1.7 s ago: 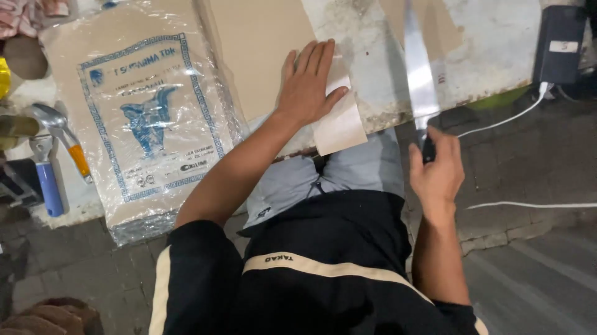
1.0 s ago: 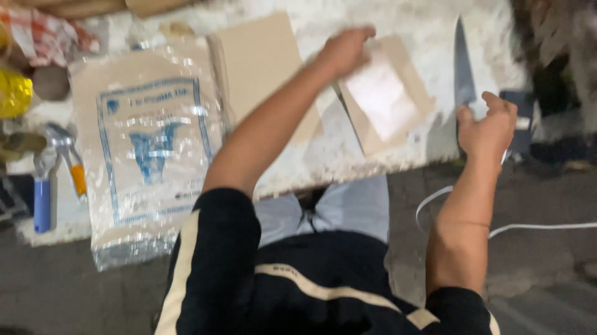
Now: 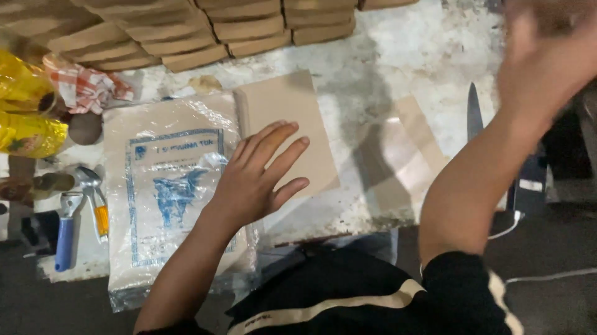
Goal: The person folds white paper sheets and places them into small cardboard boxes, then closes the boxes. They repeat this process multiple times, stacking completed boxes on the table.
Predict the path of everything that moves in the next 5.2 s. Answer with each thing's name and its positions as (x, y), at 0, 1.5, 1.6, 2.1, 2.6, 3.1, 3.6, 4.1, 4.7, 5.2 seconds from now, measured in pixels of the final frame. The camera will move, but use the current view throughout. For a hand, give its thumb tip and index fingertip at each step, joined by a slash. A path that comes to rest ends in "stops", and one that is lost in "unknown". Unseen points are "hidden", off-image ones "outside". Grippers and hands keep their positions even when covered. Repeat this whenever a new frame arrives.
glossy tan paper strip: (401, 158) (392, 154) (394, 156) (420, 178) (357, 216) (345, 206) (339, 210) (335, 217) hidden hidden
small brown cardboard box: hidden (333, 183) (331, 190) (331, 190) (331, 190) (331, 190) (331, 190) (331, 190) (339, 210) (333, 216)
left hand: (308, 179)/(305, 145) (306, 152)/(278, 125) (313, 169)/(286, 136) (314, 208)/(309, 188) (364, 268)/(325, 212) (302, 229)/(302, 223) (327, 253)/(314, 235) (296, 187)/(272, 171) (308, 246)/(326, 230) (320, 254)/(301, 224)
right hand: outside (412, 189)/(410, 185) (407, 194)/(404, 187) (455, 206)/(450, 199) (378, 234)/(383, 233) (404, 214)/(397, 211) (366, 240)/(367, 218) (366, 248)/(390, 205) (356, 224)/(397, 204) (377, 226)/(398, 209)

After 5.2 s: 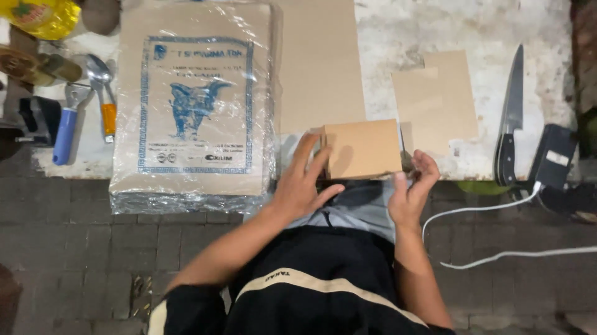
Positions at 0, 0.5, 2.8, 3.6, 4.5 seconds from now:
glossy tan paper strip: (419, 110) (419, 110) (419, 110) (419, 110) (492, 147)
small brown cardboard box: (362, 149) (354, 134) outside stops
small brown cardboard box: hidden hidden hidden (376, 133) (364, 127)
left hand: (343, 182)/(331, 146) (347, 155)/(357, 147) (350, 126)/(353, 69) (360, 94)/(354, 93) (367, 120)/(370, 101)
right hand: (400, 171)/(426, 157) (385, 157)/(397, 147) unknown

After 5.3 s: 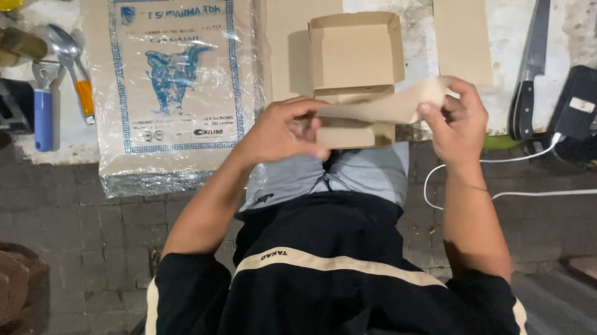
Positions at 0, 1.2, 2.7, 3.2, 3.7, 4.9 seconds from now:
glossy tan paper strip: (382, 105) (352, 119) hidden hidden hidden hidden
small brown cardboard box: (356, 82) (352, 88) outside outside outside hidden
small brown cardboard box: hidden hidden hidden hidden outside (353, 71)
left hand: (321, 151)/(323, 117) (325, 117)/(302, 97) (347, 4)/outside outside (375, 20)/outside (331, 6)/outside
right hand: (425, 106)/(442, 84) (380, 114)/(405, 91) outside unknown

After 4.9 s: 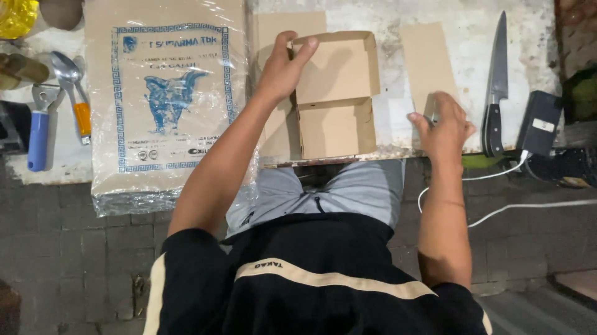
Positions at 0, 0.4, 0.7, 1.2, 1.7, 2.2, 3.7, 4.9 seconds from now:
glossy tan paper strip: (430, 70) (454, 126) (391, 142) (343, 123) (332, 130) (334, 129) hidden hidden
large tan paper sheet: (280, 102) (280, 102) (280, 102) (280, 102) (280, 102) (280, 102) (280, 102) (344, 105)
small brown cardboard box: (336, 96) (333, 89) (333, 89) (333, 89) (333, 89) (334, 96) outside hidden
left hand: (313, 40)/(295, 33) (368, 114)/(356, 49) (365, 120)/(355, 89) (319, 120)/(302, 85) (310, 174)/(300, 150) (304, 65)/(284, 57) outside (285, 112)/(293, 114)
right hand: (412, 115)/(435, 96) (487, 129)/(474, 102) (439, 142)/(442, 122) (375, 123)/(402, 97) (365, 139)/(366, 132) (341, 163)/(361, 140) outside (390, 163)/(410, 139)

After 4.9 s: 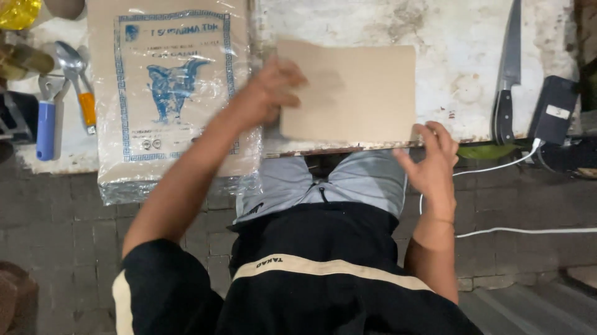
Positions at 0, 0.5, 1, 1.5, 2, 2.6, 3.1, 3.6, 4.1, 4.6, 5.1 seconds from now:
large tan paper sheet: (347, 93) (343, 52) (391, 109) (391, 94) (397, 88) (395, 88) (400, 88) (363, 67) (341, 70) (354, 119) (357, 125)
left hand: (288, 101)/(296, 103) (357, 165)/(380, 128) (331, 141)/(339, 142) (350, 99)/(349, 102) (355, 99)/(343, 86) (356, 92)/(341, 78) (363, 131)/(377, 101) (353, 141)/(324, 90) (355, 164)/(358, 125) (323, 164)/(327, 162) (312, 152)/(318, 150)
right hand: (395, 154)/(416, 129) (415, 153)/(421, 137) (394, 197)/(396, 144) (411, 144)/(428, 131) (402, 141)/(419, 128) (364, 140)/(371, 129) (365, 148)/(374, 126) (412, 161)/(449, 141) (391, 122)/(391, 86) (394, 151)/(386, 142) (393, 143)/(394, 139)

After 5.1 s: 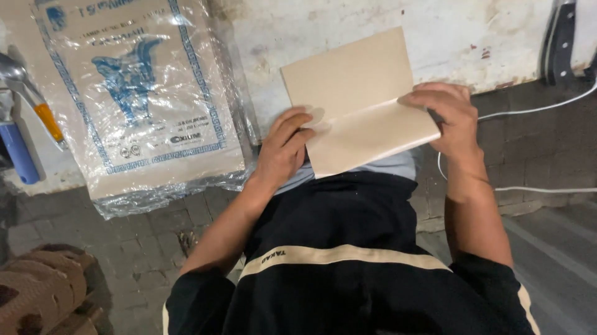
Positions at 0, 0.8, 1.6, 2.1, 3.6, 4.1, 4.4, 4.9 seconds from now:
large knife with black handle: (562, 19) (562, 19) (562, 19) (562, 19) (458, 125) (411, 136) (404, 123) (384, 117)
large tan paper sheet: (356, 102) (354, 79) (359, 74) (350, 75) (337, 26) (349, 35) (349, 40) (358, 43)
left hand: (307, 135)/(314, 130) (308, 113)/(301, 80) (356, 97)/(346, 55) (350, 99)/(335, 52) (356, 76)/(356, 82) (372, 86)/(366, 96) (399, 91)/(387, 32) (394, 97)/(398, 39)
right hand: (406, 107)/(408, 102) (398, 81)/(406, 70) (391, 82)/(404, 59) (343, 92)/(345, 49) (465, 179)/(468, 159) (435, 185)/(427, 168) (409, 177)/(419, 152) (377, 163)/(381, 151)

